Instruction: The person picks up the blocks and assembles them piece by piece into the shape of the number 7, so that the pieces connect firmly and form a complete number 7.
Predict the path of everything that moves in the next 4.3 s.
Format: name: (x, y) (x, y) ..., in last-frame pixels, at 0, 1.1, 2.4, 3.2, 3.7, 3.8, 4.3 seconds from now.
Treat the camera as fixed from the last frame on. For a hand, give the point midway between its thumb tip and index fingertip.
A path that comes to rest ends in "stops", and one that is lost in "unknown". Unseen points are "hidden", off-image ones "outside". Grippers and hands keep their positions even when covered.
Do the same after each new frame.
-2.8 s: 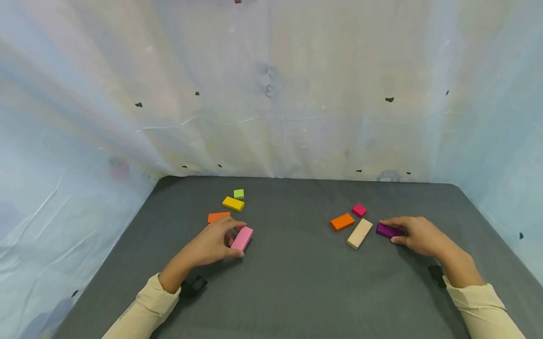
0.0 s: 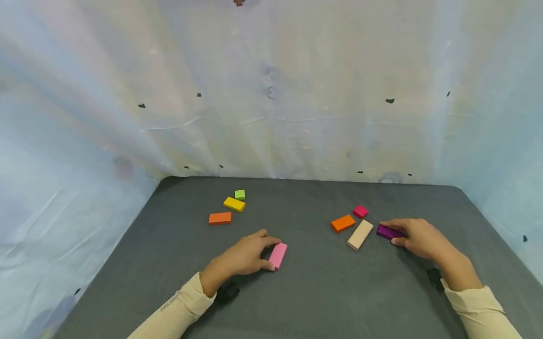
purple rectangular block: (390, 234) (390, 234) (391, 233) (390, 233) (391, 230) (390, 228) (371, 227)
right hand: (385, 235) (385, 235) (387, 237) (386, 236) (384, 232) (385, 230) (366, 230)

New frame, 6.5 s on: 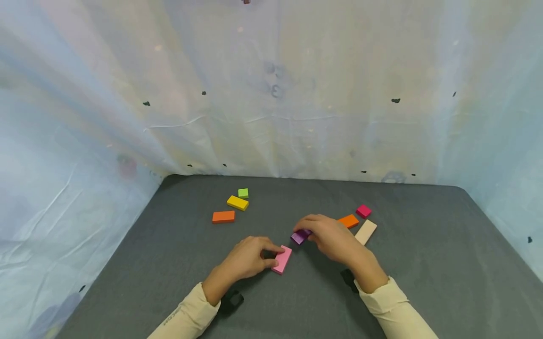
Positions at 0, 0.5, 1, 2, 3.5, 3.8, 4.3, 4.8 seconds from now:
purple rectangular block: (301, 235) (292, 236) (291, 239) stops
right hand: (299, 237) (289, 237) (286, 242) (283, 248) (281, 251) (283, 249) (324, 223) (344, 223)

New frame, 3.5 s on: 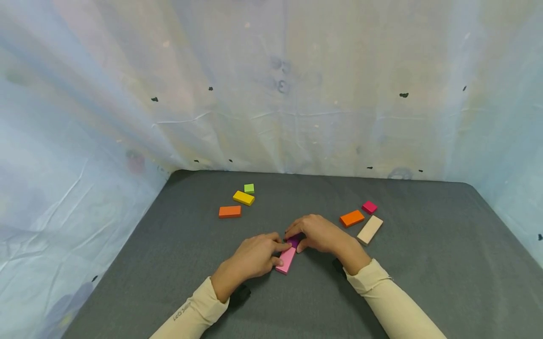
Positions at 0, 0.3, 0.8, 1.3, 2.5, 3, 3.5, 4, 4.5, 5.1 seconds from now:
orange rectangular block: (352, 218) (352, 218) (352, 218) (352, 218) (353, 217) (361, 208) (346, 213) (336, 213) (331, 211) (314, 209)
right hand: (287, 246) (289, 244) (330, 218) (350, 219) (349, 217) (356, 209) (341, 214) (331, 215) (324, 213) (309, 209)

